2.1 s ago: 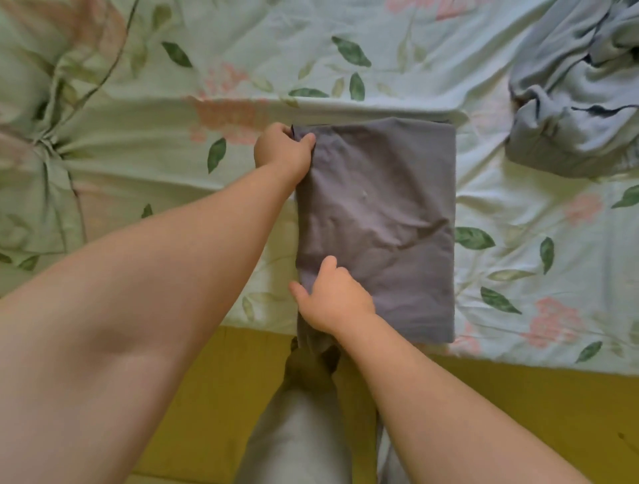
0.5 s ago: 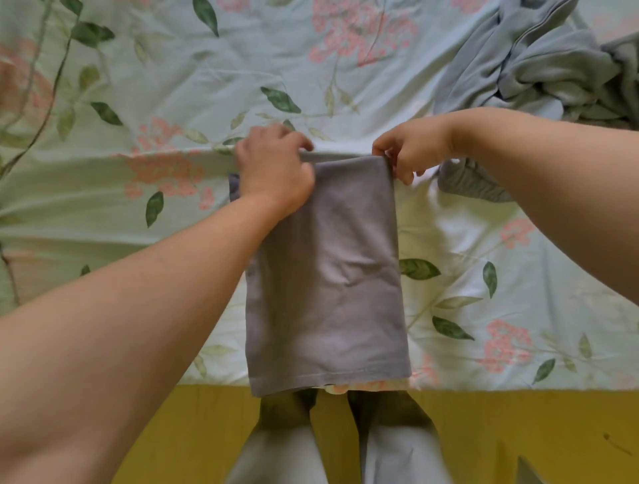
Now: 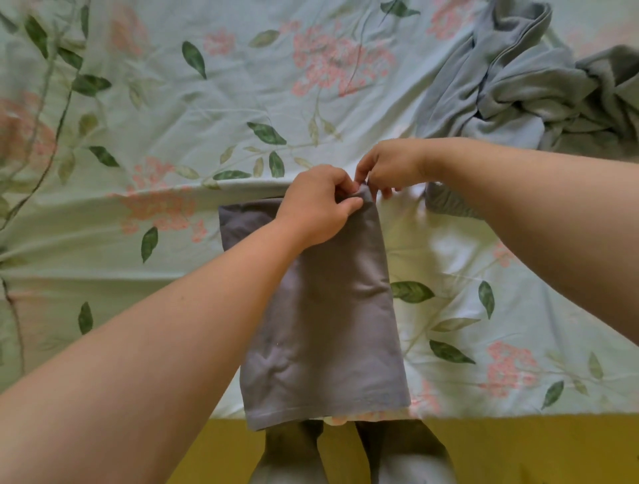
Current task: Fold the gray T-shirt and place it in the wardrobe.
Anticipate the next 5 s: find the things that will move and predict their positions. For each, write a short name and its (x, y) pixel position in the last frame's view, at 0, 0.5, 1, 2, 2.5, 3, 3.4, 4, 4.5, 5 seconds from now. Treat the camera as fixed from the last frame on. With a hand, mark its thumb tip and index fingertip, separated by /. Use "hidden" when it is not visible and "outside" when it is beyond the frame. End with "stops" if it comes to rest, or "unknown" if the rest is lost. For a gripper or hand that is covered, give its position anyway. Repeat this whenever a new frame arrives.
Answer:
gray T-shirt: (319, 304) (323, 303) (324, 301) (323, 304) (320, 308) (316, 300) (312, 286) (310, 300) (314, 299) (309, 317)
left hand: (360, 198)/(354, 192) (371, 174)/(351, 200) (364, 188)/(353, 187) (341, 192)/(338, 185) (298, 226)/(287, 200) (292, 242)/(265, 207) (304, 288)/(279, 253) (255, 293)/(225, 278) (250, 230)/(239, 235) (188, 235)/(230, 249)
right hand: (377, 182)/(355, 194) (366, 188)/(360, 190) (360, 183)/(355, 190) (342, 178)/(352, 194) (325, 214)/(329, 187) (321, 240)/(332, 199) (324, 280)/(334, 240) (353, 279)/(367, 251) (357, 207)/(363, 208) (425, 187)/(375, 220)

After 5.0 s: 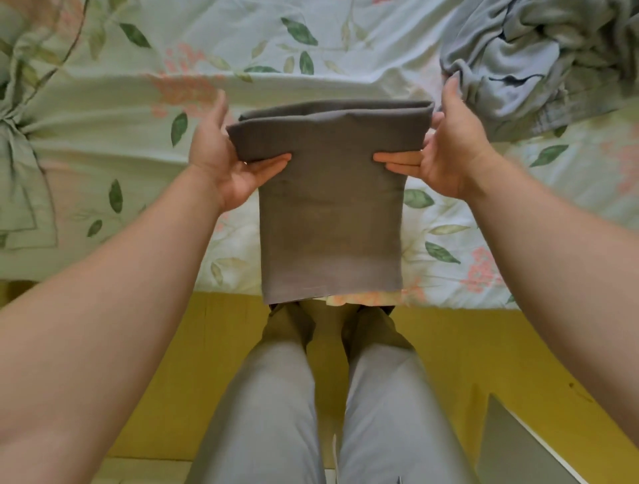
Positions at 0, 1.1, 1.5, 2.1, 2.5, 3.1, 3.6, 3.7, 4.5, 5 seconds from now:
gray T-shirt: (332, 195) (332, 249) (337, 245) (330, 250) (332, 253) hidden hidden hidden hidden hidden
left hand: (236, 99)/(266, 127) (268, 282)/(263, 263) (334, 222)/(323, 190) (292, 224)/(257, 210) (295, 234)/(287, 240) unknown
right hand: (452, 74)/(400, 113) (396, 264)/(404, 244) (354, 225)/(366, 197) (373, 222)/(400, 193) (388, 219)/(385, 235) unknown

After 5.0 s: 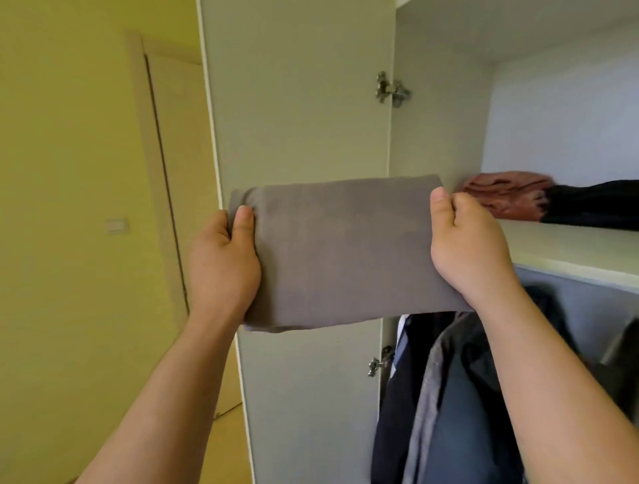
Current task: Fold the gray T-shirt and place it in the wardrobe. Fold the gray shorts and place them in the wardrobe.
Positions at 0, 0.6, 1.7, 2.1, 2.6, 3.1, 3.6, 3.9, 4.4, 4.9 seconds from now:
gray T-shirt: (345, 253) (548, 251) outside outside outside hidden hidden hidden hidden hidden
left hand: (240, 204)/(248, 234) (471, 199)/(469, 227) outside outside outside (278, 349)/(269, 380) outside outside unknown
right hand: (444, 187)/(447, 226) outside outside outside outside (296, 331)/(320, 344) outside outside outside outside

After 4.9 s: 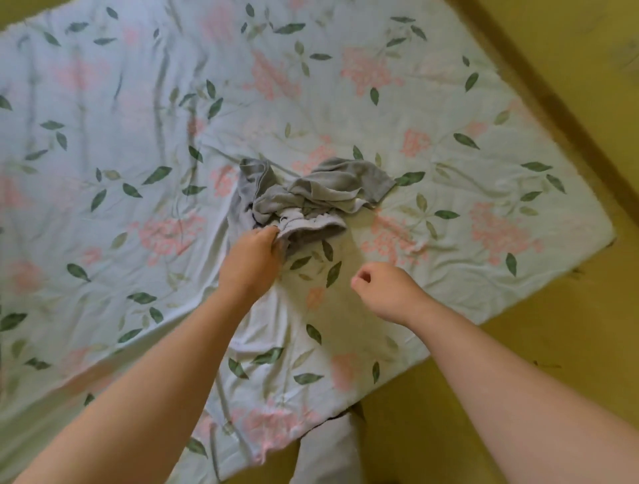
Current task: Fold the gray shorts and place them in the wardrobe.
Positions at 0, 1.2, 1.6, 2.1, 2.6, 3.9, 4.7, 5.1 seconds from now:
gray shorts: (298, 202) (442, 145) (550, 73) (482, 136) (582, 190) hidden hidden hidden

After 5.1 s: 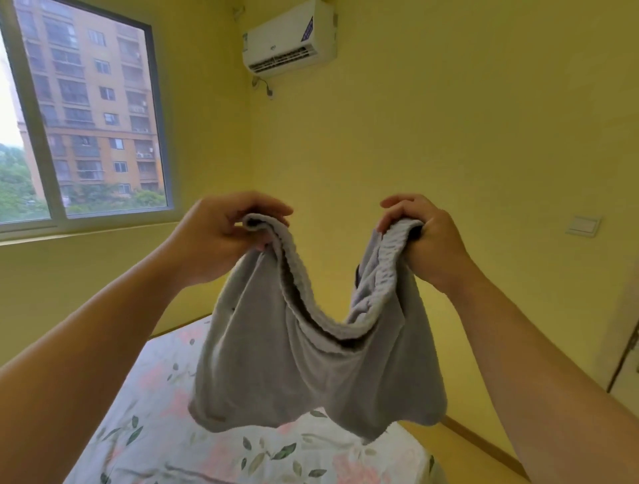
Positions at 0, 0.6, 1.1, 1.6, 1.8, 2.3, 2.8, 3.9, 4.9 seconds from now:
gray shorts: (319, 359) (354, 355) (360, 355) (353, 358) (353, 381) (371, 394) (363, 404) (308, 483) outside
left hand: (264, 238)/(285, 218) (353, 251)/(366, 243) (364, 260)/(369, 248) (350, 251)/(352, 242) (329, 265)/(331, 252) (317, 335)/(328, 323) (338, 348)/(344, 337) outside outside
right hand: (392, 235)/(379, 229) (358, 239)/(370, 222) (408, 242)/(420, 248) (407, 328)/(416, 316) (413, 313)/(422, 308) (410, 337)/(402, 328) (399, 359)/(385, 322) outside outside

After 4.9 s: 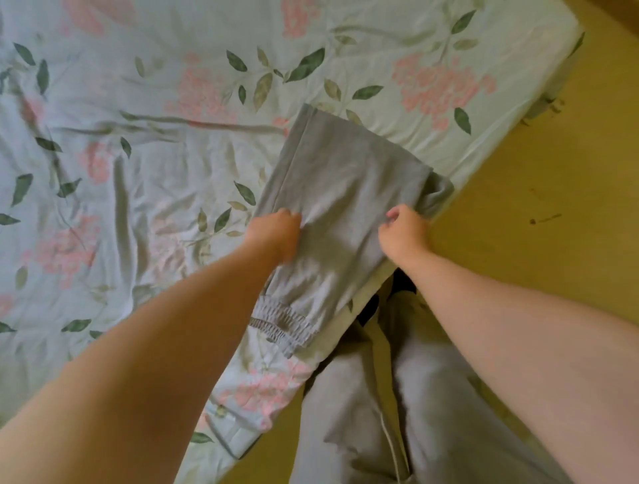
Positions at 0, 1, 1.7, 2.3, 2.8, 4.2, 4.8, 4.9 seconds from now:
gray shorts: (334, 225) (351, 218) (347, 209) (352, 212) (341, 214) (287, 273) (283, 276) (266, 288)
left hand: (285, 235)/(292, 224) (324, 113)/(324, 115) (314, 100)/(316, 103) (332, 124)/(342, 104) (321, 116)/(328, 116) (247, 315)/(261, 285) (248, 305)/(256, 299) (246, 305)/(254, 298)
right hand: (386, 222)/(387, 216) (459, 182)/(456, 178) (454, 173)/(451, 175) (440, 174)/(442, 166) (442, 180)/(445, 177) (273, 348)/(290, 321) (300, 335)/(299, 315) (306, 327)/(300, 317)

